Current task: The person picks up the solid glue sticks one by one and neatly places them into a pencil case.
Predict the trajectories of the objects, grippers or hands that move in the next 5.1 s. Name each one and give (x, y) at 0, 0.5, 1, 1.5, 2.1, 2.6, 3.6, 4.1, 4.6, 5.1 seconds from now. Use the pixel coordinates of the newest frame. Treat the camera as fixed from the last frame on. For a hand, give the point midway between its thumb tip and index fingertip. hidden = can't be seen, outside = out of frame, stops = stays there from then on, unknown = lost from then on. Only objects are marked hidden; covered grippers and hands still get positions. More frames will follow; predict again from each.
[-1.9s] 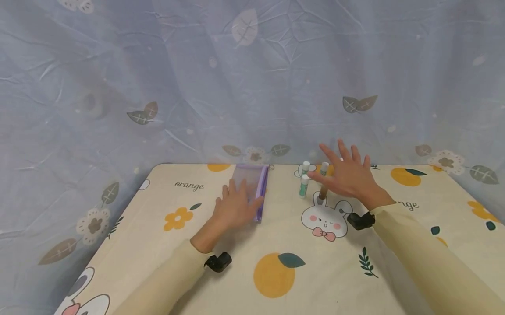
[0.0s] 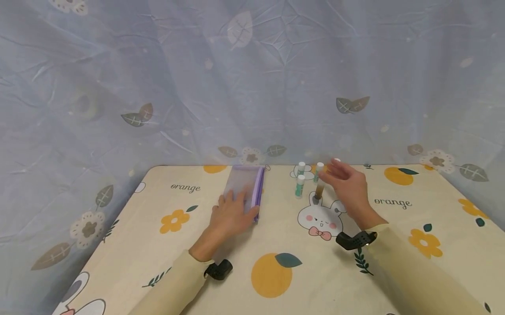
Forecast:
brown glue stick with pale cap: (320, 190) (320, 190) (319, 190) (320, 189) (320, 183) (322, 172) (316, 155) (302, 151) (291, 148) (277, 147)
right hand: (325, 165) (321, 178) (318, 184) (320, 185) (319, 178) (321, 167) (314, 150) (301, 146) (288, 145) (274, 142)

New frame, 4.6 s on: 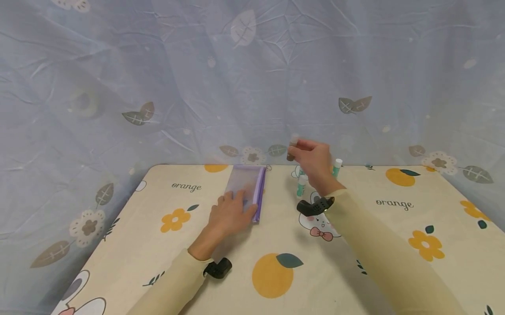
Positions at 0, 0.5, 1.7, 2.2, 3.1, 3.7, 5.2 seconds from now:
brown glue stick with pale cap: (293, 149) (279, 147) (269, 149) (269, 156) (267, 164) (266, 169) (267, 173)
right hand: (290, 145) (276, 142) (266, 145) (265, 151) (265, 161) (266, 164) (266, 171)

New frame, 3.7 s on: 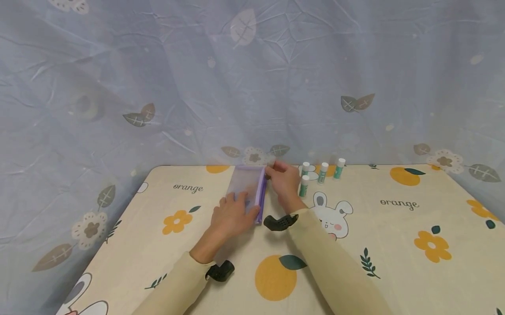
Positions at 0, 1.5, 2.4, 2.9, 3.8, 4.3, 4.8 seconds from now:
brown glue stick with pale cap: (268, 169) (269, 174) (263, 179) (260, 181) (252, 180) (247, 178) (247, 178)
right hand: (267, 164) (267, 171) (263, 174) (261, 176) (260, 176) (262, 173) (266, 167)

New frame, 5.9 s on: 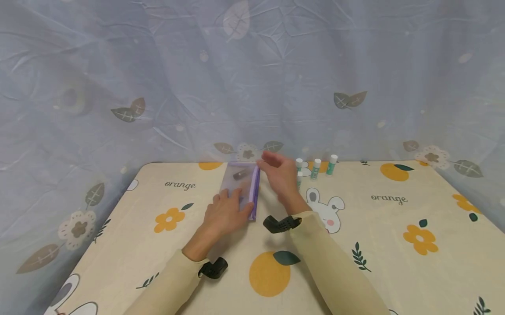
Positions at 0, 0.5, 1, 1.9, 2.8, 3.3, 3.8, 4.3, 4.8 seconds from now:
right hand: (260, 157) (268, 150) (278, 144) (295, 151) (293, 166) (293, 174) (294, 179) stops

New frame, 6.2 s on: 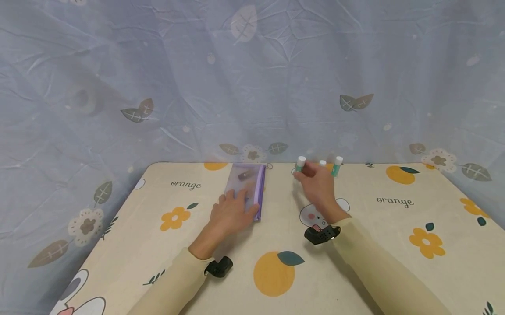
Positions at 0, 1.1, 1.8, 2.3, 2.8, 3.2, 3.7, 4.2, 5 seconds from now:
green glue stick with white cap: (299, 166) (295, 157) (293, 157) (289, 156) (284, 156) (283, 156) (281, 155) (279, 156) (276, 160)
right hand: (296, 167) (291, 158) (288, 157) (284, 157) (280, 157) (279, 156) (278, 154) (277, 154) (272, 160)

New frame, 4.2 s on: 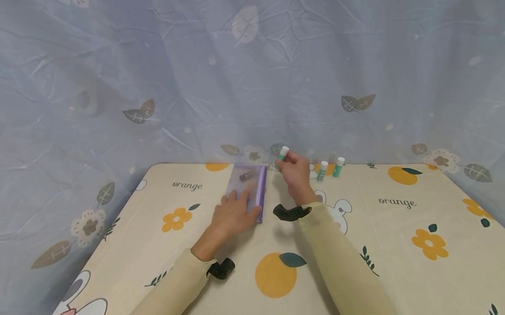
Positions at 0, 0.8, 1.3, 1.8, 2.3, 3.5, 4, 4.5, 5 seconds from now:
green glue stick with white cap: (281, 157) (277, 161) (278, 165) (274, 170) (272, 173) (266, 175) (260, 177) (252, 178) (252, 178)
right hand: (278, 155) (273, 161) (273, 164) (271, 168) (268, 172) (267, 173) (264, 175) (263, 174) (266, 170)

